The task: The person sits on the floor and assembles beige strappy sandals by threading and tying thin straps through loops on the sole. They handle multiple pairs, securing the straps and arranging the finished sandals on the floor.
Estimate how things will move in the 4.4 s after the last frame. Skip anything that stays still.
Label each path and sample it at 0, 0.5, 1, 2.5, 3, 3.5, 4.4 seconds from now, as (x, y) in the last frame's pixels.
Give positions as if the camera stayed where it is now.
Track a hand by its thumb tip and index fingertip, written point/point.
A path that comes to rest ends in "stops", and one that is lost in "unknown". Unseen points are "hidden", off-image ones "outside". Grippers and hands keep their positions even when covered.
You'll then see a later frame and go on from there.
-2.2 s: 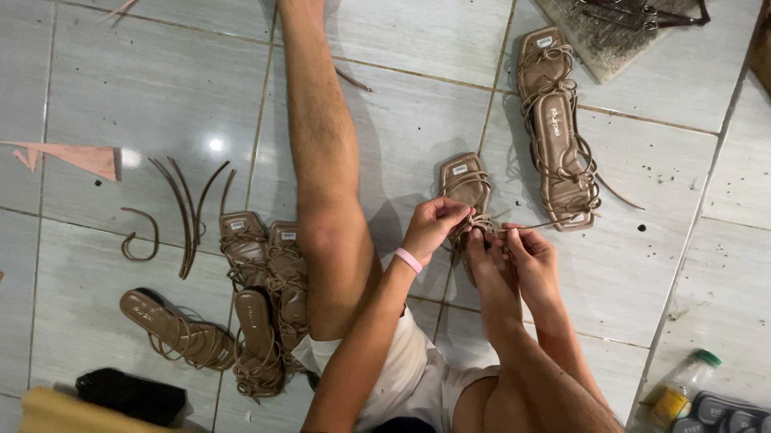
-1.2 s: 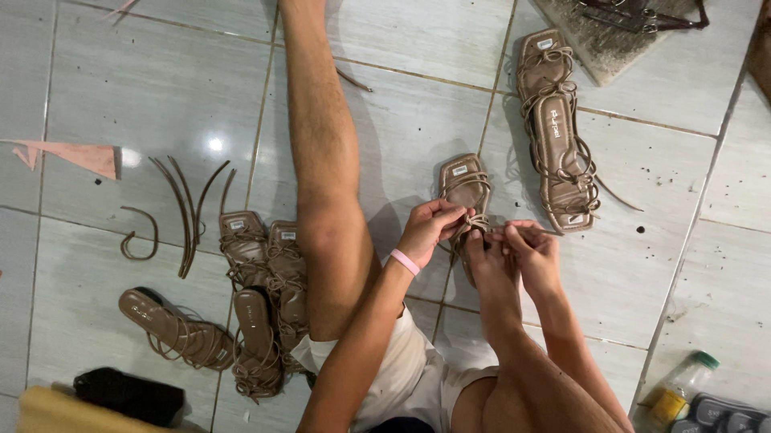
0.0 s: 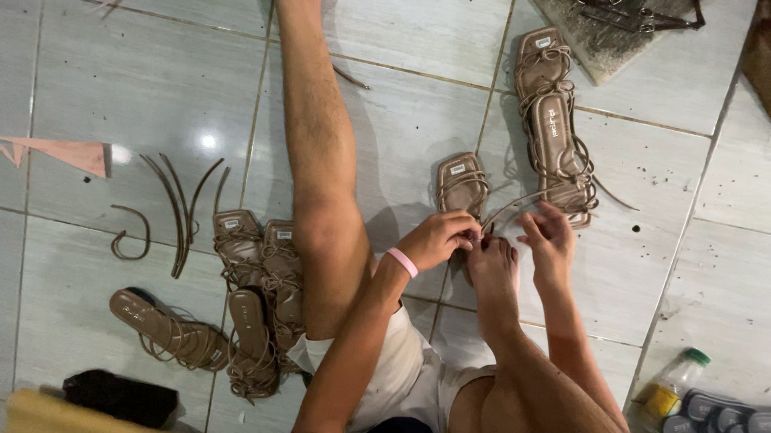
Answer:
thin beige sandal strap: (507, 207) (484, 229) (479, 228) (489, 228) (491, 233) (452, 213) (454, 172)
left hand: (470, 243)/(477, 235) (464, 237)/(474, 230) (471, 228)/(470, 225) (458, 204)/(454, 193) (462, 205)/(459, 195) (423, 182)/(431, 186) (467, 232)/(475, 223)
right hand: (527, 220)/(537, 207) (493, 235)/(492, 224) (489, 242)/(488, 230) (498, 234)/(500, 222) (496, 239)/(497, 224) (493, 248)/(489, 234) (465, 194)/(465, 184)

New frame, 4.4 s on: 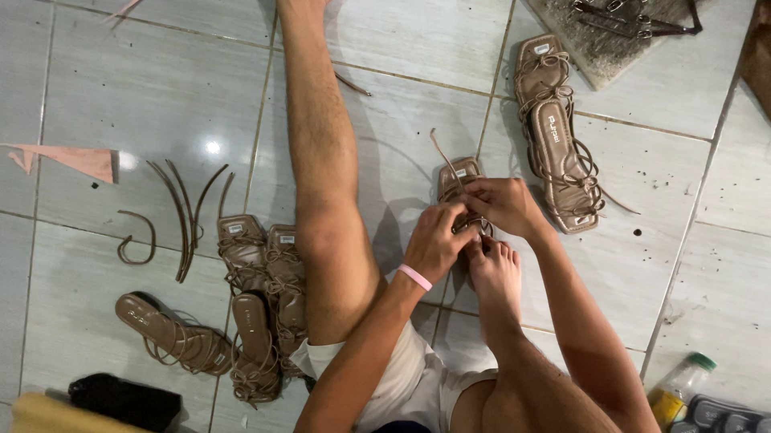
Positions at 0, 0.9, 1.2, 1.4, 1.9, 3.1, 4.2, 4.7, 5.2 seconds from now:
thin beige sandal strap: (455, 177) (512, 246) (503, 252) (505, 259) (503, 241) (479, 230) (501, 250) (509, 240) (478, 232)
left hand: (468, 237)/(476, 228) (476, 228)/(480, 217) (473, 220)/(474, 220) (472, 219)/(472, 219) (470, 224)/(469, 223) stops
right hand: (466, 199)/(466, 189) (514, 248)/(506, 233) (530, 281)/(519, 269) (537, 296)/(530, 285) (519, 264)/(520, 255) (472, 240)/(483, 223) (530, 265)/(527, 267) (547, 278)/(550, 263) (478, 249)/(482, 236)

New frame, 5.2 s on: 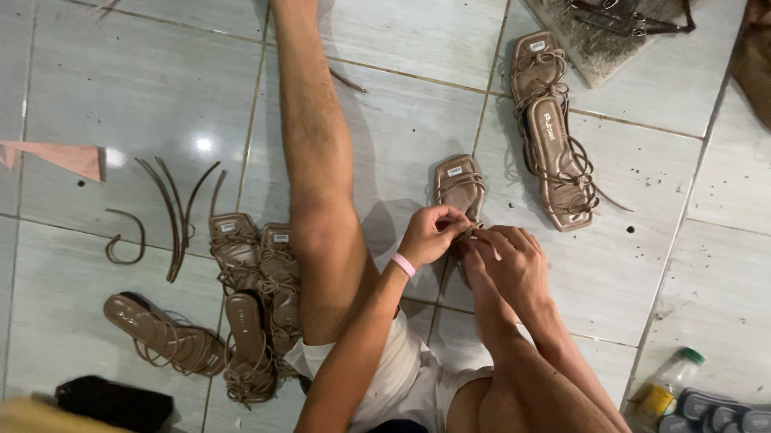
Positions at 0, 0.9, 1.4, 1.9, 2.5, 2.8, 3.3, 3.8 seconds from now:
thin beige sandal strap: (476, 229) (481, 233) (479, 230) (514, 234) (497, 237) (486, 233) (474, 224) (471, 224)
left hand: (466, 224)/(467, 225) (472, 242)/(471, 212) (468, 232)/(473, 217) (471, 232)/(469, 212) (468, 230)/(468, 214) (466, 231)/(469, 218) (474, 232)/(470, 217) (460, 228)/(459, 209)
right hand: (476, 246)/(480, 233) (488, 251)/(487, 240) (488, 245)/(483, 232) (514, 260)/(518, 247) (515, 226)/(512, 216) (505, 233)/(499, 223) (489, 228)/(487, 212) (486, 227)/(478, 212)

